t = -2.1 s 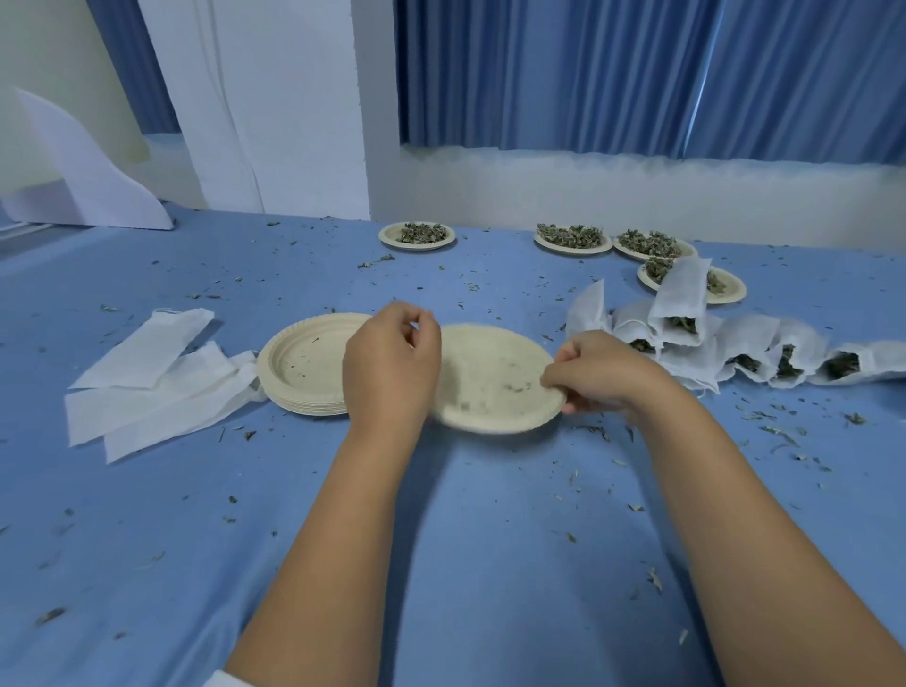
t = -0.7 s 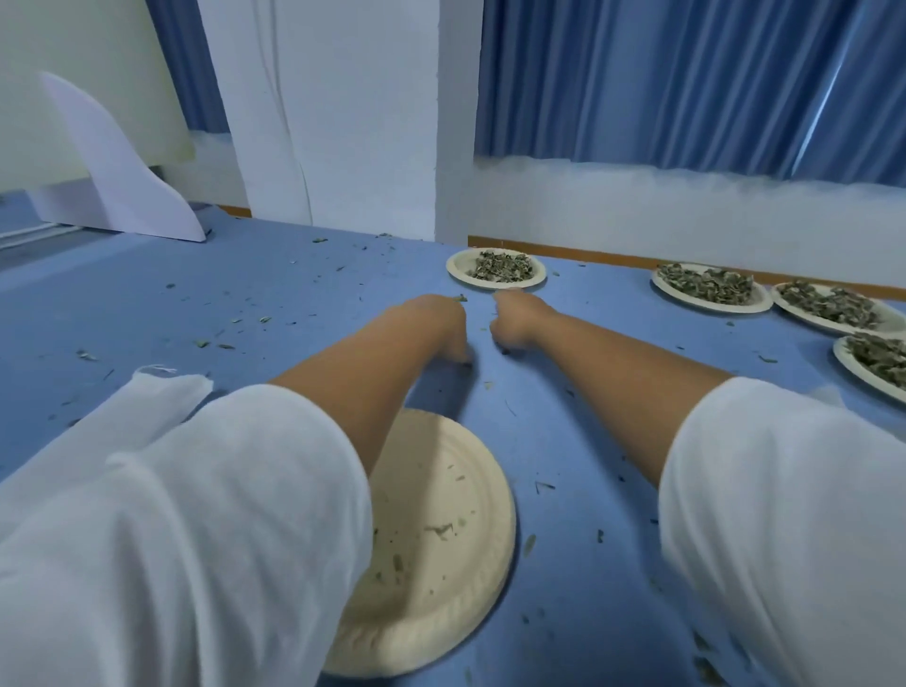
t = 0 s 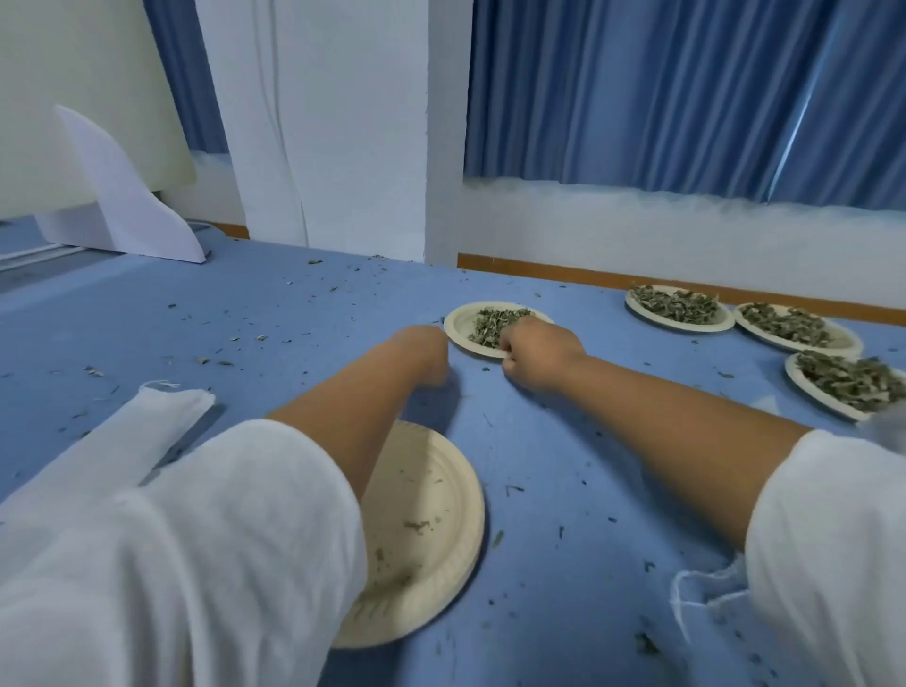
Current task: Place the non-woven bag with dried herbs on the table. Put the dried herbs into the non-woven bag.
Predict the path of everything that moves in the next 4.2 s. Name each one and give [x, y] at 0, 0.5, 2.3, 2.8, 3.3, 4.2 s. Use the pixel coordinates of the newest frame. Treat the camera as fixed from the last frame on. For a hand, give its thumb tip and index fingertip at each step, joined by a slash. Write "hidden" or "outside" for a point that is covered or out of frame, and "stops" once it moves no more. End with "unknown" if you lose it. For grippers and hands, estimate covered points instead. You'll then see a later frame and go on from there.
paper plate for herbs: [493, 330] [591, 513] hidden hidden [578, 572] [578, 572]
white non-woven bag: [113, 446] [113, 446] [125, 456] [128, 444] [253, 312] [508, 375]
dried herbs: [494, 326] [591, 513] hidden hidden hidden outside
left hand: [439, 366]/[429, 373] [528, 426]/[534, 443] unknown
right hand: [512, 353]/[512, 354] [626, 586]/[614, 564] [171, 449]/[159, 446] [174, 436]/[139, 419] [280, 330]/[257, 335] [563, 477]/[560, 468]

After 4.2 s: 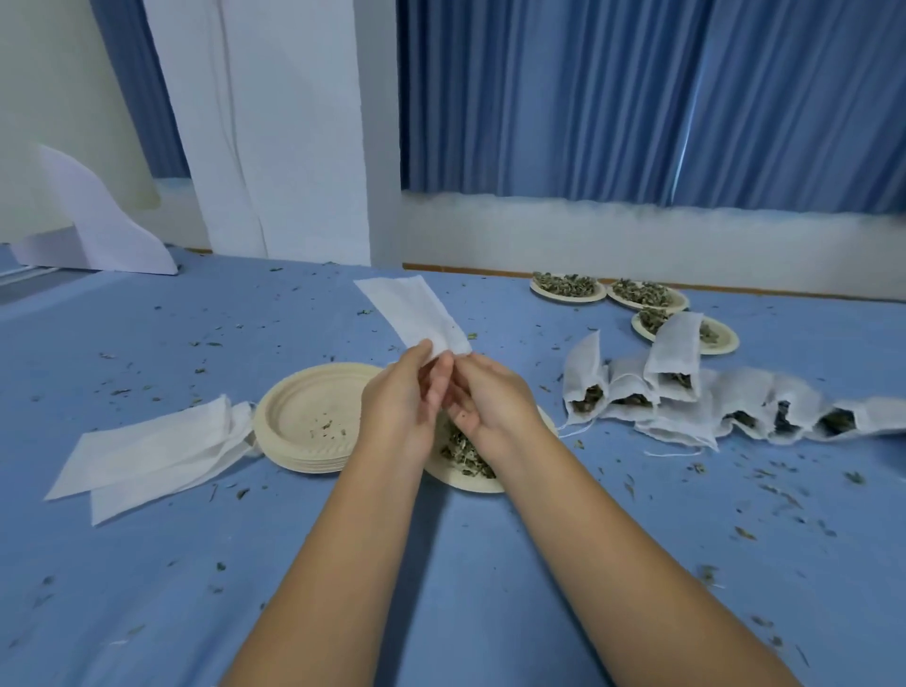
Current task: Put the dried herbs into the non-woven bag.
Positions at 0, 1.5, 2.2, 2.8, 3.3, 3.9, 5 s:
white non-woven bag: [415, 316] [425, 371] [409, 369] [416, 368] [395, 367] [437, 397] [418, 376]
dried herbs: [466, 452] [466, 452] [471, 435] [472, 381] [472, 404] [466, 398] [459, 406]
left hand: [437, 346]/[438, 350] [396, 350]/[402, 363] [432, 383]/[434, 385] [442, 382]/[448, 399] [458, 379]/[462, 380] [450, 375]/[455, 371] [442, 377]/[443, 379]
right hand: [442, 361]/[438, 353] [475, 387]/[465, 378] [473, 430]/[469, 401] [467, 377]/[479, 360] [466, 403]/[460, 390] [463, 387]/[477, 378] [477, 397]/[478, 380]

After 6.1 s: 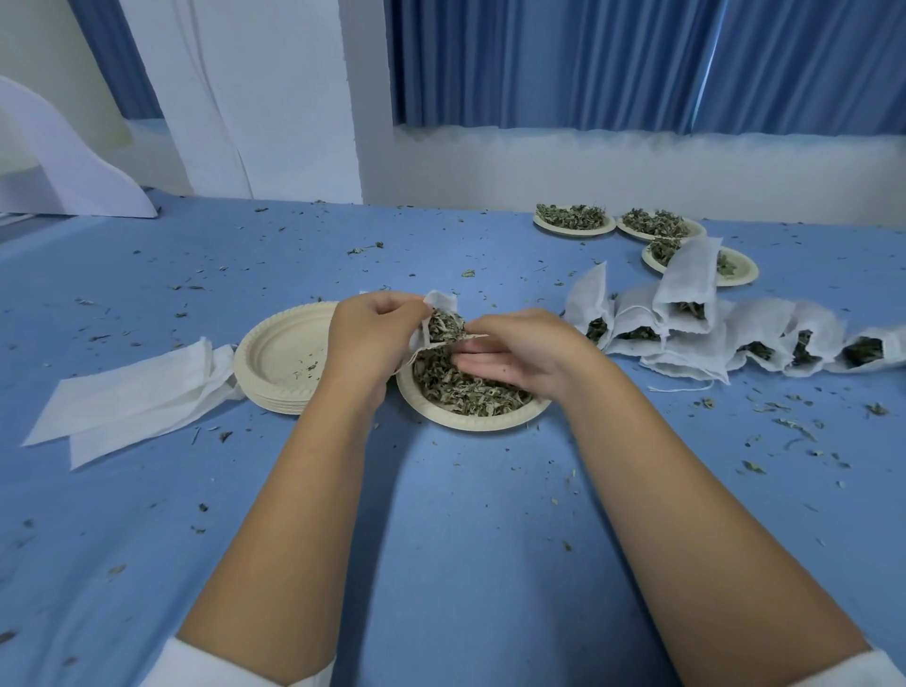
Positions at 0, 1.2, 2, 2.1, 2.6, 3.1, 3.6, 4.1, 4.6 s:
white non-woven bag: [436, 317] [456, 325] [430, 316] [430, 315] [426, 313] [437, 322] [363, 312] [351, 326] [434, 340]
dried herbs: [446, 327] [467, 389] [450, 373] [448, 372] [453, 354] [477, 313] [468, 340] [459, 337] [463, 343]
left hand: [423, 306]/[433, 306] [451, 316]/[459, 320] [414, 309]/[429, 311] [412, 310]/[427, 313] [408, 301]/[419, 309] [427, 307]/[437, 315] [455, 316]/[462, 323] [447, 312]/[453, 314] [442, 310]/[451, 307]
right hand: [463, 331]/[465, 335] [436, 334]/[438, 331] [429, 388]/[425, 352] [430, 389]/[426, 367] [455, 355]/[463, 351] [468, 309]/[473, 314] [469, 345]/[473, 348] [459, 320]/[466, 313] [453, 327]/[454, 315]

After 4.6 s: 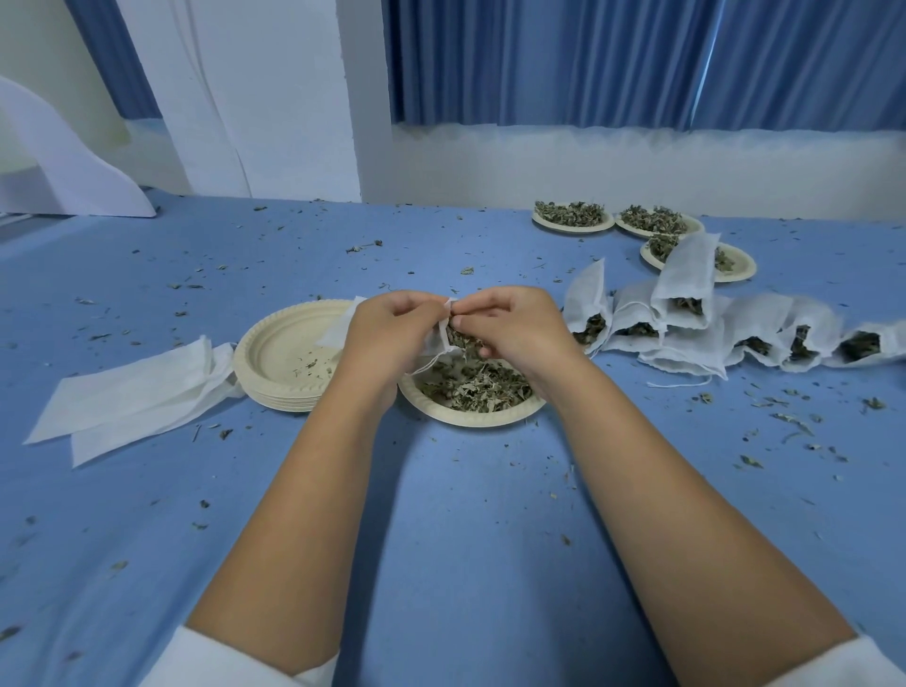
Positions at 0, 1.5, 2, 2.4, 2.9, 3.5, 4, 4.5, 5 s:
white non-woven bag: [433, 337] [459, 330] [450, 326] [450, 323] [463, 333] [441, 320] [432, 315] [439, 319] [366, 311]
dried herbs: [462, 340] [471, 390] [471, 390] [471, 390] [471, 390] [465, 381] [484, 342] [469, 325] [469, 337]
left hand: [441, 307]/[449, 304] [456, 308]/[467, 310] [446, 293]/[453, 299] [443, 295]/[453, 301] [472, 312]/[481, 320] [426, 301]/[436, 304] [416, 294]/[426, 295] [434, 303]/[443, 313] [455, 318]/[464, 326]
right hand: [451, 324]/[452, 312] [444, 336]/[458, 335] [445, 292]/[449, 316] [446, 321]/[450, 327] [442, 336]/[432, 336] [462, 403]/[460, 379] [473, 339]/[472, 327] [451, 313]/[460, 305] [448, 338]/[475, 325]

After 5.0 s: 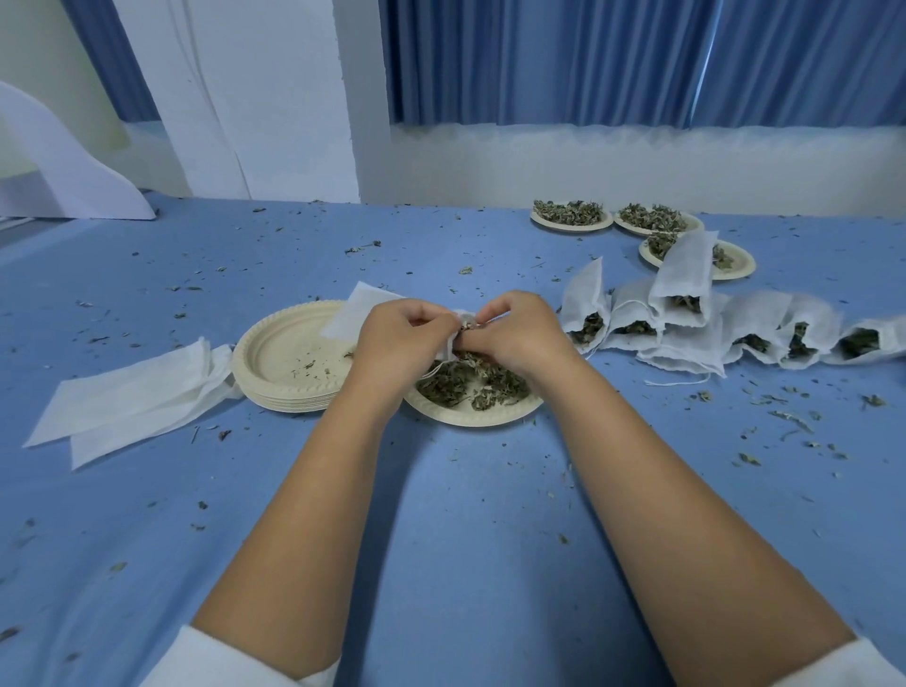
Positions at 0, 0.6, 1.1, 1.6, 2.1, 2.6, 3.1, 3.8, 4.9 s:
white non-woven bag: [362, 312] [446, 337] [424, 309] [427, 309] [428, 310] [427, 310] [353, 316] [348, 325] [449, 333]
dried herbs: [466, 337] [469, 379] [469, 379] [469, 379] [447, 372] [475, 345] [471, 347] [463, 339] [482, 391]
left hand: [452, 318]/[461, 326] [451, 311]/[459, 318] [406, 297]/[417, 303] [407, 298]/[417, 305] [409, 300]/[419, 310] [410, 295]/[419, 298] [456, 313]/[465, 318] [448, 312]/[456, 316] [446, 315]/[458, 321]
right hand: [445, 338]/[472, 325] [450, 327]/[465, 317] [487, 320]/[469, 324] [455, 354]/[451, 342] [426, 385]/[424, 351] [453, 339]/[451, 326] [450, 327]/[476, 321] [451, 322]/[469, 312] [437, 335]/[447, 334]

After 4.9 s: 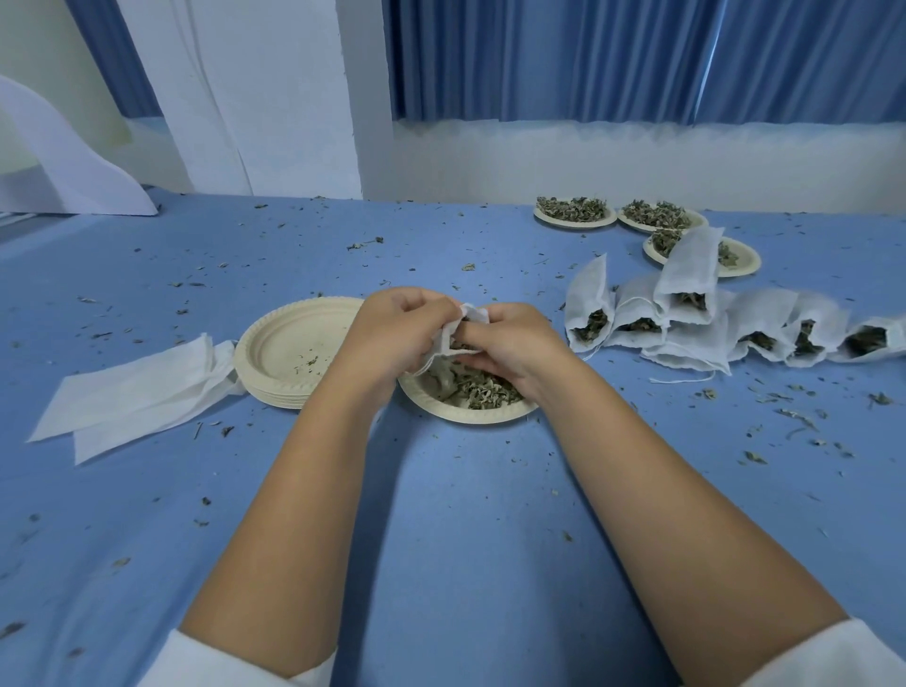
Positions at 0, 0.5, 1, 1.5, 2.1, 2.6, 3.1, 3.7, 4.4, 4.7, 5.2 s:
white non-woven bag: [453, 330] [460, 327] [451, 319] [441, 309] [440, 310] [436, 305] [440, 320] [358, 333] [355, 332] [437, 319] [445, 312]
dried herbs: [481, 388] [481, 388] [481, 388] [459, 386] [448, 390] [483, 327] [465, 319] [470, 323] [465, 319] [454, 313] [454, 312]
left hand: [450, 311]/[462, 317] [456, 308]/[465, 317] [433, 306]/[444, 307] [414, 292]/[424, 293] [416, 298]/[429, 300] [413, 292]/[423, 293] [436, 295]/[445, 296] [455, 302]/[464, 307] [449, 298]/[460, 301] [439, 290]/[448, 294] [435, 289]/[444, 295]
right hand: [440, 331]/[450, 331] [449, 335]/[449, 331] [500, 350]/[505, 371] [469, 400]/[441, 364] [442, 404]/[418, 399] [470, 338]/[462, 324] [459, 311]/[459, 308] [460, 319]/[452, 318] [461, 311]/[453, 323] [471, 315]/[450, 299] [466, 294]/[461, 284]

